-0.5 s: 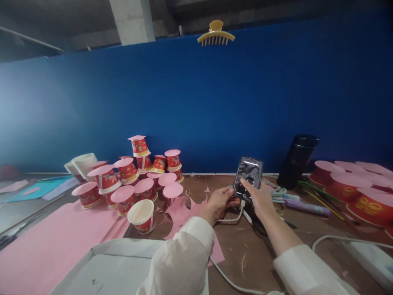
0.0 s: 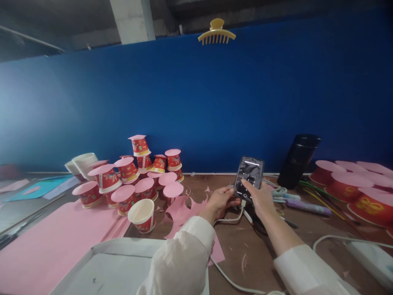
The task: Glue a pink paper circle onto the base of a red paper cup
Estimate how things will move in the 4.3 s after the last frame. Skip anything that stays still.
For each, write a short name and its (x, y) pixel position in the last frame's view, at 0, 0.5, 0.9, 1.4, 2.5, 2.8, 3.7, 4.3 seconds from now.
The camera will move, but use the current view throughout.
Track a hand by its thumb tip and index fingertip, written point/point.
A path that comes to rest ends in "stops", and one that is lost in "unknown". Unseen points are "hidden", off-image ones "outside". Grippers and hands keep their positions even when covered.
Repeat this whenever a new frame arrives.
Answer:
right hand: (241, 179)/(244, 179) (251, 174)/(246, 178) (244, 179)/(245, 178) (244, 179)/(245, 178) (249, 178)/(249, 180) (248, 180)/(249, 180) stops

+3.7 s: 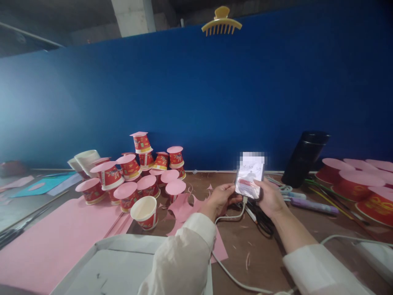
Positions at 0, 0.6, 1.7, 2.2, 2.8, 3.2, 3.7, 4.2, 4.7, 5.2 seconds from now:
right hand: (251, 179)/(252, 177) (251, 179)/(252, 176) (251, 179)/(250, 174) (251, 179)/(250, 172) stops

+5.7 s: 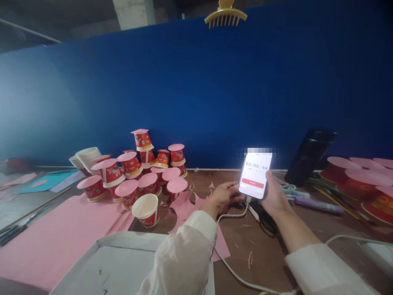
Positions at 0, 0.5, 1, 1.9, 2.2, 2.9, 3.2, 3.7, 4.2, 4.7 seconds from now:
smartphone: (255, 175) (254, 175) (254, 175) (251, 176) (249, 176) (245, 178) (245, 178) (248, 171) stops
white charging cable: (236, 216) (235, 216) (235, 216) (233, 215) (232, 214) (229, 214) (228, 212) (228, 209) stops
left hand: (245, 184)/(244, 184) (244, 184)/(244, 184) (243, 184)/(244, 184) (241, 184)/(242, 186) (239, 183)/(241, 185) (234, 184)/(236, 185) (233, 183)/(235, 185) (237, 179)/(238, 180) (237, 177)/(237, 175) (237, 177)/(237, 176)
right hand: (265, 169)/(253, 166) (265, 168)/(252, 166) (265, 168)/(251, 166) (261, 169)/(249, 168) (259, 169)/(247, 168) (266, 169)/(249, 170) (266, 169)/(249, 172) (272, 167)/(256, 164) (276, 165)/(259, 163) (277, 165)/(260, 163)

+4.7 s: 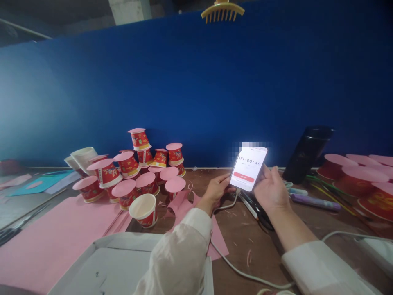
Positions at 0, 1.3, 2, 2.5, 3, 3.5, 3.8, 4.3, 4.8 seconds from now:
smartphone: (248, 168) (243, 176) (244, 173) (243, 173) (244, 174) (246, 176) stops
red paper cup: hidden hidden hidden hidden hidden outside outside outside (281, 280)
white charging cable: (227, 206) (220, 203) (218, 187) (218, 181) (223, 203) (233, 247) stops
left hand: (235, 176)/(235, 174) (233, 175)/(232, 179) (232, 163)/(230, 165) (230, 167)/(229, 170) unknown
right hand: (275, 163)/(258, 161) (261, 169)/(248, 169) (264, 169)/(251, 170) (264, 171)/(251, 170) (264, 171)/(252, 170) (260, 171)/(253, 173) (264, 173)/(261, 174) (287, 211)/(281, 212) (274, 213)/(269, 205)

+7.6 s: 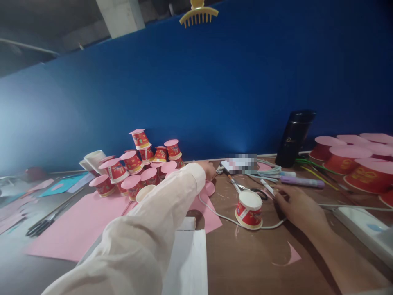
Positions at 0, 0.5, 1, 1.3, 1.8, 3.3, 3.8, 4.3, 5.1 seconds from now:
red paper cup: (249, 210) (249, 210) (249, 209) (249, 207) (241, 204) (235, 213) stops
pink paper circle: (209, 188) (219, 176) (218, 174) (219, 176) (217, 174) (249, 202) (246, 197) (233, 181) (233, 181)
left hand: (213, 183)/(216, 179) (218, 170)/(219, 168) (209, 173)/(206, 177) (210, 176)/(206, 179) (209, 175)/(205, 178) (246, 193)/(244, 201) (239, 187)/(232, 195) (223, 179)/(220, 182) (225, 183)/(221, 188)
right hand: (274, 189)/(272, 187) (275, 187)/(272, 184) (249, 221)/(248, 178) (246, 218)/(245, 183) (239, 216)/(242, 181) (262, 198)/(257, 182) (260, 195)/(257, 182) (267, 169)/(265, 168) (257, 199)/(252, 185)

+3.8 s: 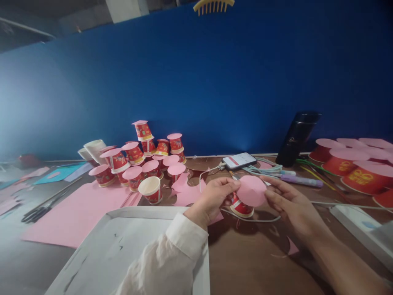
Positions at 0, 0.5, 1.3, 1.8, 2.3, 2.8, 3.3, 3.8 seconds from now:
red paper cup: (243, 206) (243, 206) (243, 206) (245, 200) (244, 200) (243, 200) (237, 198) (234, 197)
pink paper circle: (251, 191) (238, 175) (238, 175) (238, 175) (237, 174) (238, 175) (235, 173) (229, 170)
left hand: (245, 181)/(236, 189) (228, 174)/(224, 177) (230, 177)/(225, 182) (231, 177)/(228, 180) (231, 175)/(227, 181) (230, 178)/(227, 183) (228, 176)/(223, 183) (223, 174)/(219, 181)
right hand: (264, 190)/(261, 178) (272, 165)/(268, 166) (260, 195)/(254, 181) (253, 196)/(242, 183) (251, 196)/(240, 186) (253, 198)/(243, 184) (250, 197)/(242, 178) (243, 195)/(237, 179)

